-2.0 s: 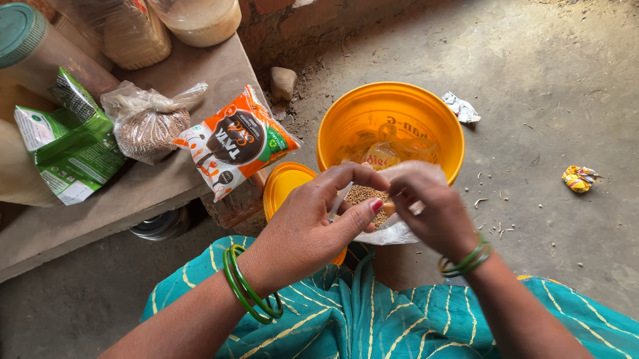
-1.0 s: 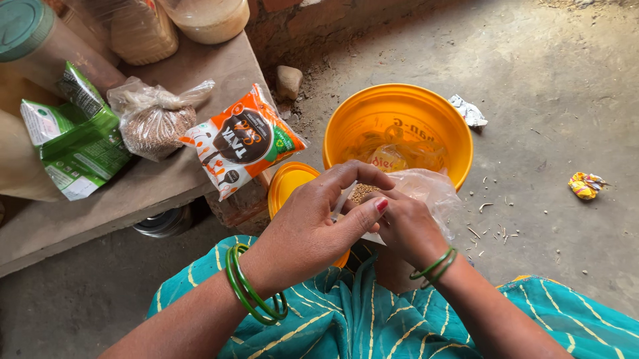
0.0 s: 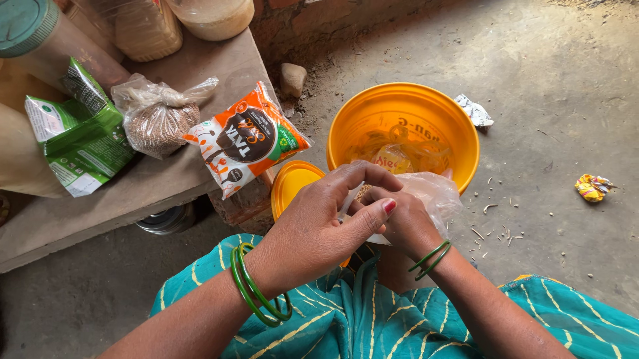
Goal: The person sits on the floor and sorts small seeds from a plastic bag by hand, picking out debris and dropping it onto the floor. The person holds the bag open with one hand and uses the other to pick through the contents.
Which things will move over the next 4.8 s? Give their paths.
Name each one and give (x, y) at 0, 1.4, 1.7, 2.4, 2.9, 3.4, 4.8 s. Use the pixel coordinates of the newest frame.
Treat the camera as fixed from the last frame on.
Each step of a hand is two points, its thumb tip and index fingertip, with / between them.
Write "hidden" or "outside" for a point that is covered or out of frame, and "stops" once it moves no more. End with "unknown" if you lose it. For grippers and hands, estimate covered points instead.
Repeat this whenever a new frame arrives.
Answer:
right hand: (366, 223)/(367, 207) (431, 263)/(420, 240) (393, 208)/(393, 202) (382, 211)/(382, 199) (382, 211)/(381, 200) (450, 171)/(455, 169) (385, 208)/(387, 196)

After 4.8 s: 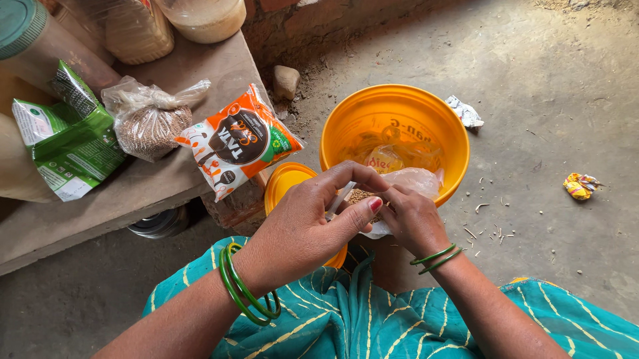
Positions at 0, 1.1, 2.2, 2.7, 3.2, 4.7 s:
right hand: (377, 207)/(378, 195) (380, 206)/(373, 201) (392, 204)/(383, 204) (507, 138)/(509, 137) (422, 213)/(402, 210) (381, 227)/(374, 225)

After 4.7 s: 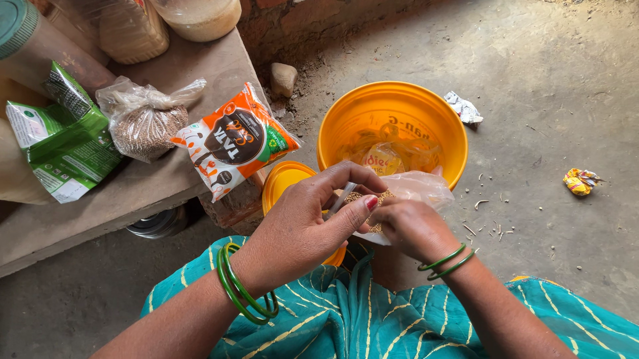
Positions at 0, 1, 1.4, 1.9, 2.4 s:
right hand: (381, 225)/(374, 223) (388, 197)/(380, 182) (382, 197)/(377, 180) (379, 197)/(377, 182) (372, 197)/(372, 182)

